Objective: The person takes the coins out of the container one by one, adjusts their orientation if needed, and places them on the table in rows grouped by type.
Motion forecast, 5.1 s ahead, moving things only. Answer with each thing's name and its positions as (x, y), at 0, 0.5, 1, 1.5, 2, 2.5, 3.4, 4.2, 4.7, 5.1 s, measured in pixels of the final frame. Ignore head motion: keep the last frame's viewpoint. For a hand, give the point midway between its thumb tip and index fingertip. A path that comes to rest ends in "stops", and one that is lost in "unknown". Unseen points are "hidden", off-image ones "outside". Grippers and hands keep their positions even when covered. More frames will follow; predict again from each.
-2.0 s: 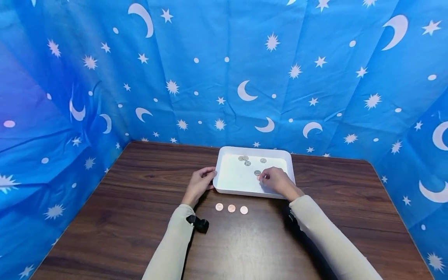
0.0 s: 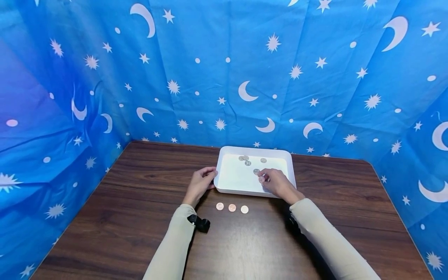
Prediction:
copper coin: (262, 179) (266, 182) (264, 197) (260, 211) stops
right hand: (250, 179) (254, 182) (253, 197) (250, 210) (248, 209) (249, 202) (250, 173) (247, 173) (249, 174) (250, 176)

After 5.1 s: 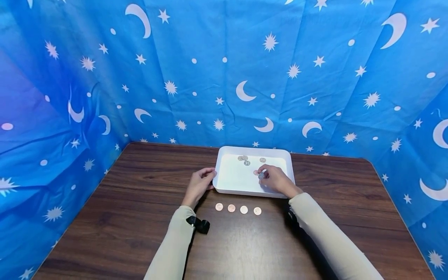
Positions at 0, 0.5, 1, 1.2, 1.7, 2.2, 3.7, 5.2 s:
silver coin: (261, 176) (264, 179) (262, 182) (259, 184) (238, 199) (220, 215) (217, 221) (217, 221)
right hand: (249, 176) (253, 179) (252, 182) (247, 185) (228, 200) (211, 216) (231, 182) (246, 174)

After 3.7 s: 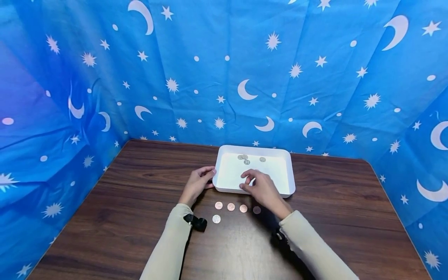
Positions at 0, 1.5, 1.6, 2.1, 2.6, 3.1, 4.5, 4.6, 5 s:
copper coin: hidden (256, 173) (257, 172) (257, 173) (261, 175) (268, 184) (270, 210) stops
right hand: (231, 181) (246, 173) (246, 172) (246, 173) (251, 174) (256, 184) (259, 210) (259, 210) (258, 204)

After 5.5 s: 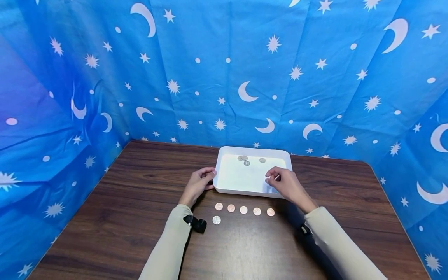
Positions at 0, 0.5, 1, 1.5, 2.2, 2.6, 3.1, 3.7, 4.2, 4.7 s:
silver coin: (262, 160) (262, 160) (263, 160) (262, 163) (262, 164) (264, 166) (266, 170) (260, 178) (250, 190) (235, 211)
right hand: (257, 178) (252, 166) (253, 162) (251, 163) (252, 165) (253, 166) (254, 170) (249, 178) (240, 189) (225, 211)

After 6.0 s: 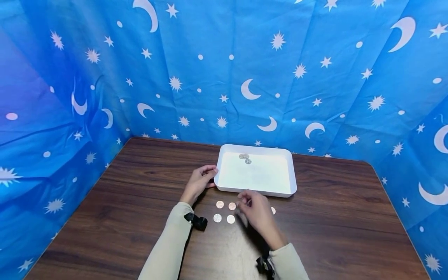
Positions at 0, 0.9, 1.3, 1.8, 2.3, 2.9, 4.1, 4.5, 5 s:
silver coin: (249, 162) (249, 162) (248, 161) (252, 164) (254, 167) (254, 167) (256, 169) (256, 172) (256, 178)
right hand: (228, 200) (244, 162) (240, 160) (242, 163) (245, 165) (244, 166) (244, 169) (245, 174) (244, 176)

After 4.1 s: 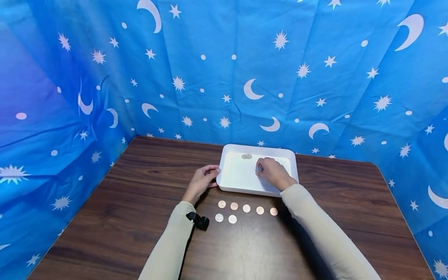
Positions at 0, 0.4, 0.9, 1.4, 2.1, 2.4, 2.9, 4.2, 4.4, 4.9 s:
silver coin: (258, 169) (259, 172) (259, 178) (250, 201) (247, 220) stops
silver coin: (249, 156) (249, 156) (249, 156) (249, 156) (249, 156) (249, 156) (249, 156) (249, 157) (251, 160) (255, 169)
right hand: (247, 169) (248, 174) (246, 176) (238, 201) (235, 221) (236, 221) (237, 218) (241, 157) (240, 158) (246, 169)

